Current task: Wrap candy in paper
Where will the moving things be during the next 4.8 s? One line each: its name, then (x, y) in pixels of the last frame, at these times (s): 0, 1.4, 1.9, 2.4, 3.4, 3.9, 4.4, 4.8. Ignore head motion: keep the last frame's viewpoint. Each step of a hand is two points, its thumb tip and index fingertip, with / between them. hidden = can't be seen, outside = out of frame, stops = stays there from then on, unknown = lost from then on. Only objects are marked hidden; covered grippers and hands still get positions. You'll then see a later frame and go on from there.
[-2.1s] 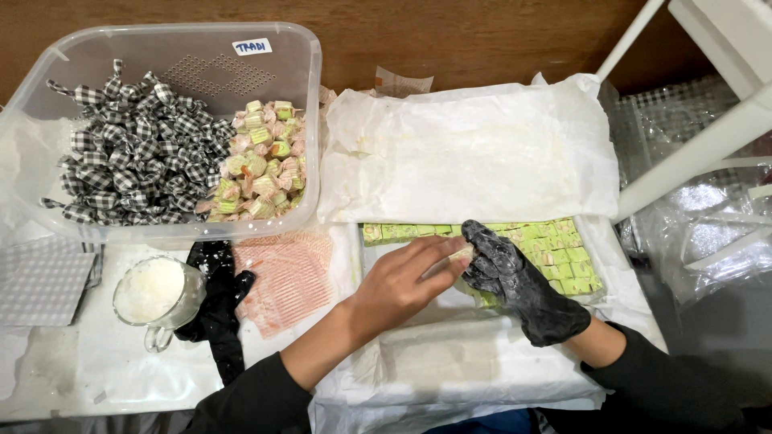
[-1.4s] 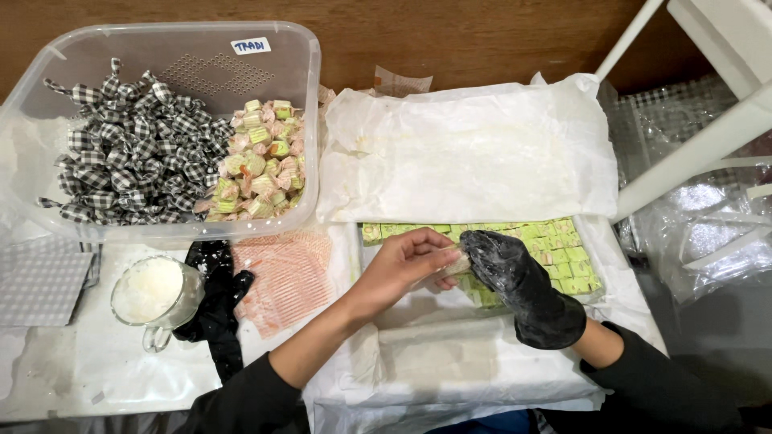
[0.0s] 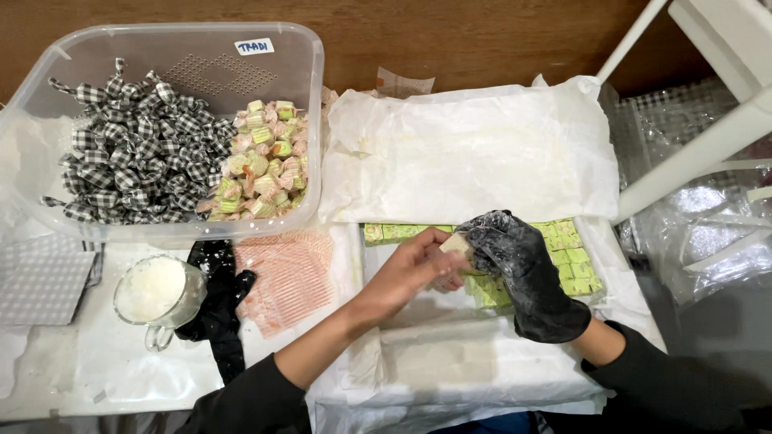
green candy in pink-striped wrapper: (456, 248) (456, 254) (453, 247) (459, 259) (462, 265) (461, 263) (455, 250) (457, 254)
left hand: (453, 252)/(459, 253) (453, 248)/(468, 270) (448, 240)/(465, 267) (447, 247)/(463, 277) (452, 255)/(468, 274) (460, 253)/(474, 266) (465, 260)/(469, 261) (464, 267)/(463, 263)
right hand: (473, 233)/(473, 229) (469, 252)/(461, 237) (471, 233)/(457, 234) (461, 250)/(454, 242) (474, 252)/(468, 270) (468, 248)/(467, 239) (479, 245)/(475, 223) (497, 243)/(479, 231)

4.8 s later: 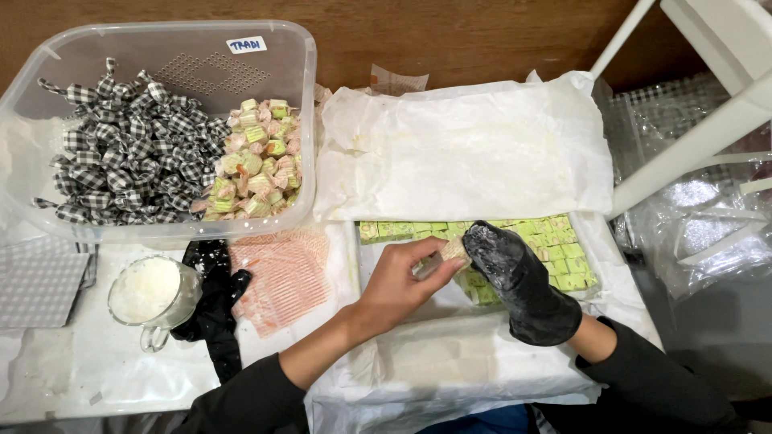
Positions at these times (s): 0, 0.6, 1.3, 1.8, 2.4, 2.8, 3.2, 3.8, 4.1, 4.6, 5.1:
green candy in pink-striped wrapper: (454, 252) (452, 249) (457, 251) (454, 250) (449, 251) (449, 242) (456, 215) (459, 231) (460, 232) (456, 227) (447, 212)
left hand: (460, 265)/(459, 262) (455, 264)/(449, 242) (449, 257)/(454, 236) (454, 260)/(456, 246) (457, 266)/(448, 240) (456, 259)/(449, 229) (462, 237)/(463, 202) (466, 247)/(466, 214) (466, 248)/(467, 215) (464, 245)/(455, 208) (455, 228)/(431, 197)
right hand: (494, 241)/(476, 229) (490, 235)/(472, 225) (481, 235)/(464, 229) (502, 238)/(482, 230) (492, 236)/(478, 220) (485, 236)/(472, 220) (482, 218)/(470, 201) (475, 233)/(467, 214) (467, 229)/(460, 210) (463, 230)/(458, 209) (445, 226)/(444, 203)

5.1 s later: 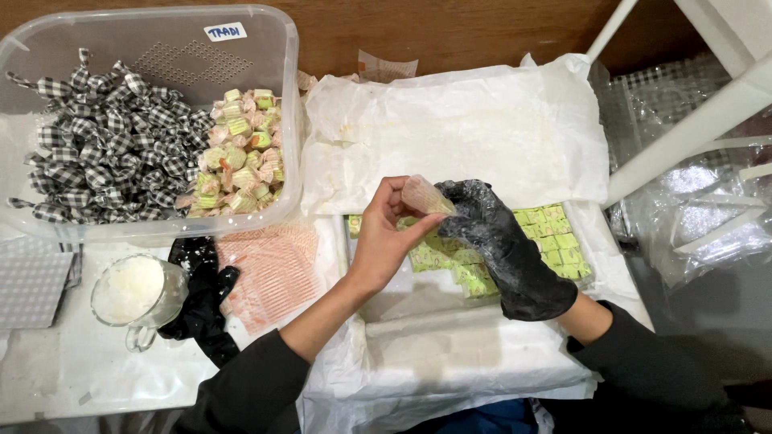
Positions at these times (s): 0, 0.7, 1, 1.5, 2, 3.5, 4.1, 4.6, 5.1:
green candy in pink-striped wrapper: (435, 203) (442, 198) (444, 199) (441, 205) (441, 211) (447, 223) (447, 222) (453, 222) (438, 211)
left hand: (443, 219)/(419, 187) (440, 212)/(441, 198) (436, 209)/(436, 179) (445, 221)/(442, 193) (445, 224)/(441, 206) (445, 225)/(447, 212) (455, 229)/(450, 211) (458, 234)/(455, 214) (445, 219)/(447, 196)
right hand: (434, 217)/(433, 193) (458, 211)/(441, 199) (455, 210)/(443, 194) (450, 217)/(447, 188) (443, 216)/(448, 174) (443, 221)/(451, 198) (461, 212)/(462, 192) (479, 206)/(474, 189) (451, 210)/(447, 181)

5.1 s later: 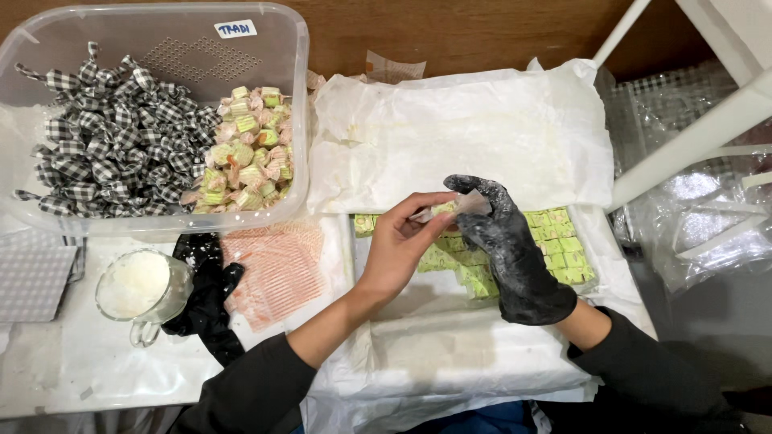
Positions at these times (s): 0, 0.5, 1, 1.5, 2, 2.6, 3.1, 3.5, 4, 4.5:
green candy in pink-striped wrapper: (445, 211) (448, 218) (453, 229) (450, 240) (448, 248) (455, 240) (448, 226) (455, 227) (449, 219) (451, 231)
left hand: (453, 218)/(455, 196) (451, 219)/(459, 203) (449, 221)/(458, 212) (447, 229)/(455, 226) (450, 230)/(459, 231) (455, 229)/(457, 226) (455, 230)/(448, 221) (463, 238)/(452, 223) (457, 230)/(454, 213) (442, 218)/(441, 223)
right hand: (458, 210)/(454, 181) (447, 234)/(461, 208) (455, 221)/(465, 209) (435, 254)/(441, 217) (447, 259)/(452, 236) (462, 230)/(461, 222) (468, 223)/(462, 213) (478, 213)/(468, 202) (467, 213)/(461, 196) (445, 230)/(444, 206)

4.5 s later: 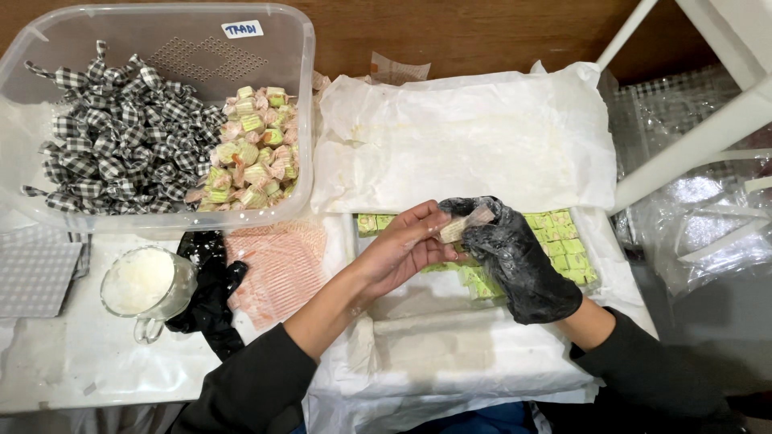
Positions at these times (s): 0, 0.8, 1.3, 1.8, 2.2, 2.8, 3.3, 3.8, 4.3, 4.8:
green candy in pink-striped wrapper: (455, 230) (456, 241) (458, 226) (458, 224) (456, 225) (463, 234) (462, 237) (464, 236) (473, 221) (463, 222)
left hand: (446, 218)/(445, 223) (447, 228)/(449, 230) (456, 225)/(453, 222) (465, 235)/(455, 223) (467, 238)/(453, 224) (472, 248)/(456, 237) (470, 247)/(454, 238) (467, 248)/(455, 242) (463, 240)/(446, 225) (444, 208)/(449, 238)
right hand: (449, 229)/(448, 206) (452, 239)/(448, 218) (468, 221)/(457, 205) (475, 209)/(473, 204) (481, 223)/(479, 213) (489, 238)/(488, 204) (488, 237)/(489, 204) (486, 232)/(490, 201) (491, 232)/(497, 203) (492, 229)/(499, 203)

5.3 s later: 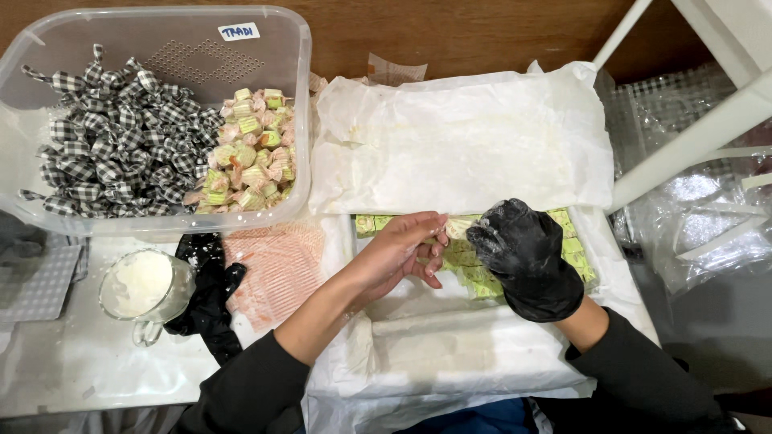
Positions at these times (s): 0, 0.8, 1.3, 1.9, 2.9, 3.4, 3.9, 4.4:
green candy in pink-striped wrapper: (460, 227) (464, 221) (460, 231) (462, 229) (476, 228) (476, 225) stops
left hand: (444, 219)/(449, 242) (459, 230)/(455, 242) (463, 251)/(466, 213) (440, 212)/(447, 238) (453, 230)/(457, 212) (456, 232)/(454, 217) (458, 229)/(454, 222) (456, 225)/(450, 228)
right hand: (492, 229)/(499, 205) (491, 228)/(499, 210) (488, 228)/(495, 212) (497, 220)/(504, 209) (488, 225)/(495, 219) (487, 217)/(493, 213) (489, 211)/(487, 217) (490, 204)/(479, 220)

